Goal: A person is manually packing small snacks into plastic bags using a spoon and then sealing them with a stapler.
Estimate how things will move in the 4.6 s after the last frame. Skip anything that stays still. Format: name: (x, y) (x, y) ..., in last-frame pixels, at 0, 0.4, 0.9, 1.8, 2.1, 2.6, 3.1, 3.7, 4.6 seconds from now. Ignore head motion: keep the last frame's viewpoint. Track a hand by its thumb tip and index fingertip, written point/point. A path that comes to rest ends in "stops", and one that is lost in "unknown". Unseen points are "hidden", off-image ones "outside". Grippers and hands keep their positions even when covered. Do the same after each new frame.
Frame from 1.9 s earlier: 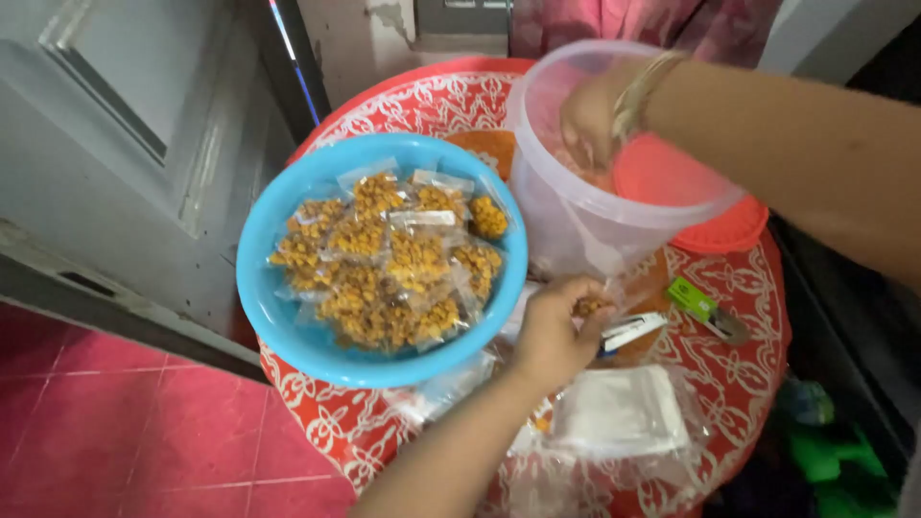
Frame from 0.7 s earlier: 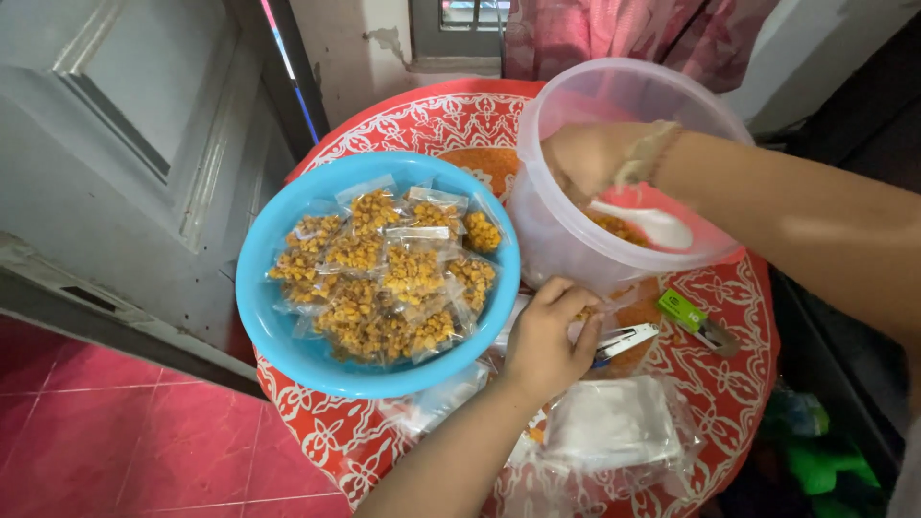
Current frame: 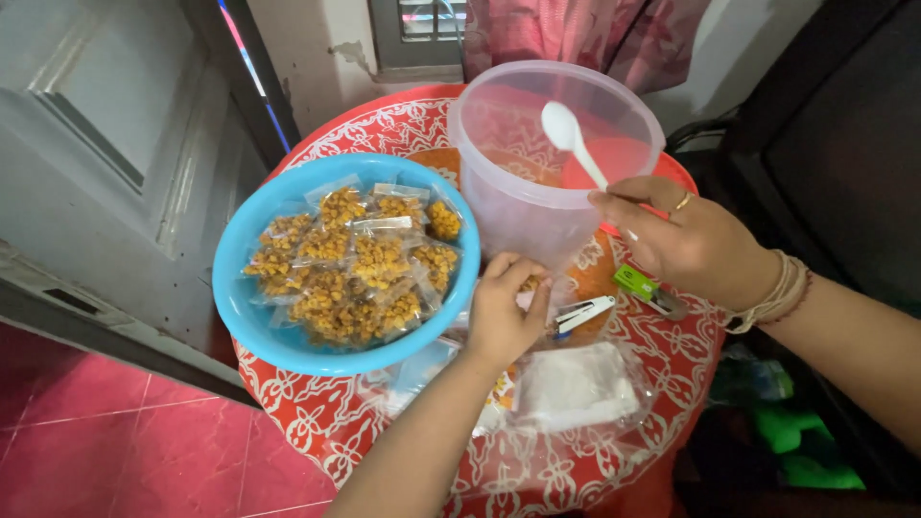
white plastic spoon: (580, 152) (588, 173) (534, 197) (548, 216) (558, 184) (587, 128) (621, 135) (664, 163) (669, 235)
small clear snack bag: (534, 286) (534, 287) (549, 283) (555, 277) (555, 274) (554, 282) (554, 284) (557, 288) (582, 325)
left hand: (542, 280)/(546, 279) (542, 282)/(544, 278) (542, 280)/(550, 274) (543, 283)/(547, 281) (544, 281)/(548, 282) (543, 283)/(545, 286) (544, 284)/(553, 281) (554, 289)/(560, 283) (580, 334)/(587, 295)
right hand: (634, 221)/(599, 196) (655, 178)/(609, 155) (550, 170)/(561, 166) (563, 184)/(555, 192) (574, 159)/(571, 169) (629, 117)/(622, 112) (669, 124)/(665, 119) (715, 151)/(714, 145) (719, 224)/(706, 208)

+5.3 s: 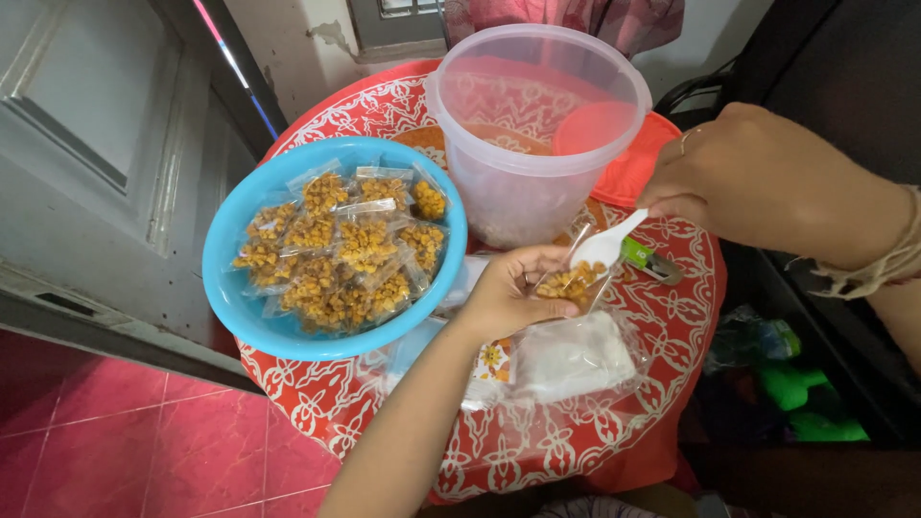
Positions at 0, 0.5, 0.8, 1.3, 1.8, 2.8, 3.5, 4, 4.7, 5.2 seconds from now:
white plastic spoon: (619, 233) (602, 226) (606, 214) (625, 168) (599, 243) (561, 262) (571, 250) (575, 249) (594, 237) (546, 122)
small clear snack bag: (570, 281) (565, 270) (560, 268) (546, 265) (560, 255) hidden hidden hidden (555, 251) (561, 241)
left hand: (576, 315)/(574, 255) (570, 291)/(568, 251) (569, 289)/(567, 250) (567, 281)/(558, 248) (557, 260)/(557, 246) (541, 265)/(557, 224) (550, 259)/(558, 226) (552, 260)/(559, 232) stops
right hand: (658, 209)/(651, 213) (648, 201)/(640, 200) (666, 189)/(640, 192) (649, 192)/(643, 175) (566, 251)/(574, 240) (588, 252)/(581, 205) (596, 248)/(587, 198) (598, 246)/(592, 198) (611, 231)/(610, 177) (597, 111)/(559, 61)

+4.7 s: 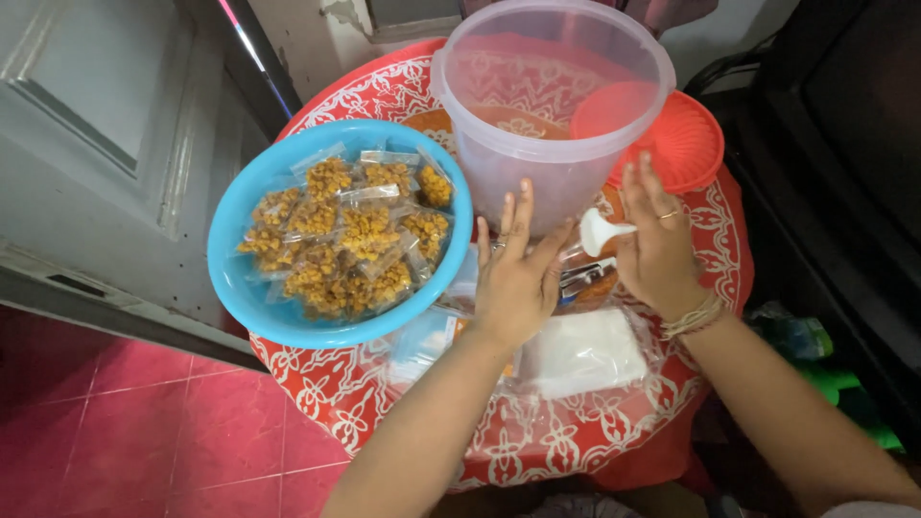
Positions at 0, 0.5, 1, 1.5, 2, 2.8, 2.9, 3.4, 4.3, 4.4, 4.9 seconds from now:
white plastic spoon: (607, 230) (562, 106) (530, 78) (539, 162) (554, 149) (620, 76) (630, 81) (657, 139) (649, 174) (649, 177) (612, 200)
small clear snack bag: (564, 245) (571, 234) (560, 228) (546, 234) (544, 246) (529, 260) (536, 260) (540, 264) (547, 269) (546, 270) (554, 264)
left hand: (558, 255)/(573, 226) (555, 256)/(567, 226) (552, 250)/(561, 220) (535, 241)/(546, 208) (529, 236)/(533, 218) (542, 265)/(528, 237) (549, 273)/(529, 234) (565, 271)/(538, 240) (581, 299)/(557, 243) (581, 302)/(558, 244) (574, 289)/(559, 248)
right hand: (625, 224)/(627, 165) (613, 93)/(572, 37) (553, 81)/(585, 66) (554, 125)/(542, 136) (569, 118)/(567, 132) (686, 50)/(673, 52) (700, 47)/(690, 47) (722, 109)/(704, 103) (704, 144)/(688, 141) (704, 150)/(687, 145) (671, 166)/(646, 170)

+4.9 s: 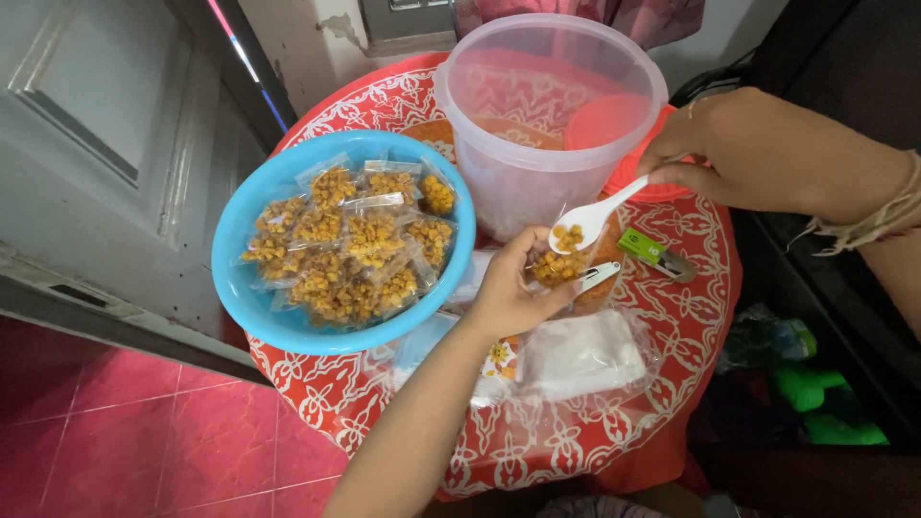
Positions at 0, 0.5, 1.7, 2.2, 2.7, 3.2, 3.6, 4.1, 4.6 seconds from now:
white plastic spoon: (612, 203) (616, 201) (628, 194) (622, 91) (595, 134) (505, 159) stops
small clear snack bag: (558, 265) (565, 261) (567, 271) (562, 260) (553, 257) (560, 250) (633, 183) (642, 71) (613, 94)
left hand: (579, 288)/(564, 249) (581, 286)/(563, 244) (556, 253)/(567, 250) (553, 249)/(552, 252) (541, 243)/(543, 247) (547, 245)/(541, 238) (538, 240)/(543, 231) (544, 248)/(550, 240) (542, 249)/(544, 240)
right hand: (670, 170)/(646, 174) (678, 166)/(657, 162) (685, 162)/(666, 161) (704, 70)/(683, 62) (653, 110)/(638, 89) (555, 256)/(556, 238) (644, 181)/(630, 164) (636, 51)/(627, 55) (597, 80)/(595, 96)

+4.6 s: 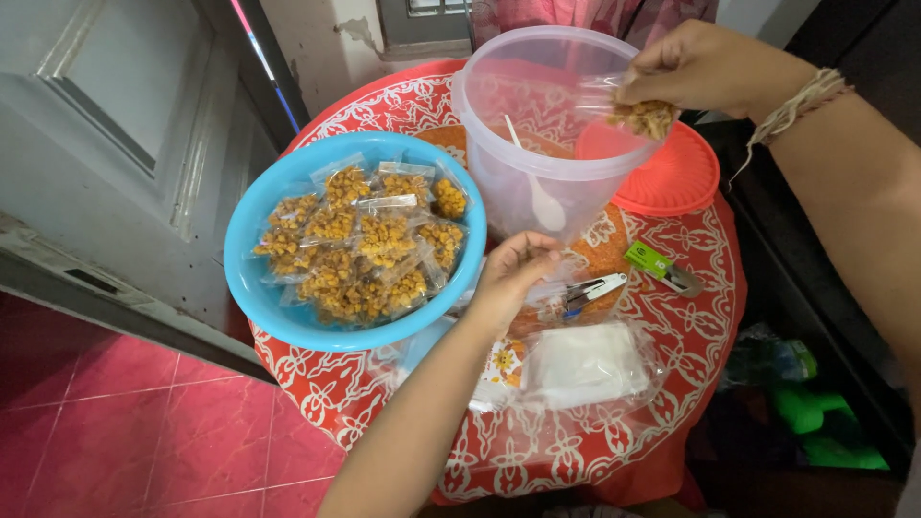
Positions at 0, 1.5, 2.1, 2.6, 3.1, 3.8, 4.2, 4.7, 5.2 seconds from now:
small clear snack bag: (633, 108) (605, 111) (601, 104) (617, 105) (612, 104) (611, 97) (644, 85) (581, 253) (561, 268)
left hand: (556, 257)/(557, 249) (548, 277)/(562, 196) (550, 277)/(558, 197) (554, 274)/(554, 198) (554, 274)/(553, 201) (553, 268)/(548, 206) (557, 269)/(549, 212) (572, 266)/(562, 238) (579, 277)/(567, 250)
right hand: (618, 94)/(615, 109) (607, 127)/(605, 131) (598, 126)/(612, 121) (612, 124)/(620, 123) (603, 124)/(644, 121) (599, 124)/(657, 101) (612, 78)/(626, 86) (577, 247)/(566, 230) (575, 261)/(575, 240)

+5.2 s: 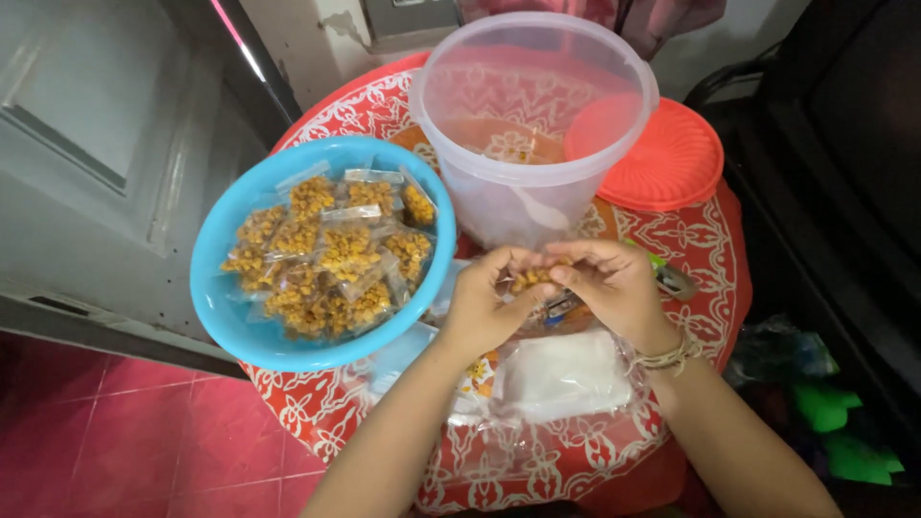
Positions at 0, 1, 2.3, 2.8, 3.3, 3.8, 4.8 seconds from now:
small clear snack bag: (535, 276) (549, 278) (548, 296) (552, 301) (549, 304) (552, 305) (543, 294)
left hand: (554, 286)/(541, 257) (554, 281)/(542, 260) (546, 278)/(538, 268) (547, 278)/(537, 268) (533, 265)/(535, 254) stops
right hand: (550, 269)/(550, 246) (558, 262)/(567, 269) (553, 270)/(557, 266) (555, 266)/(558, 268) (561, 261)/(559, 249) (577, 260)/(572, 255) (558, 272)/(560, 253)

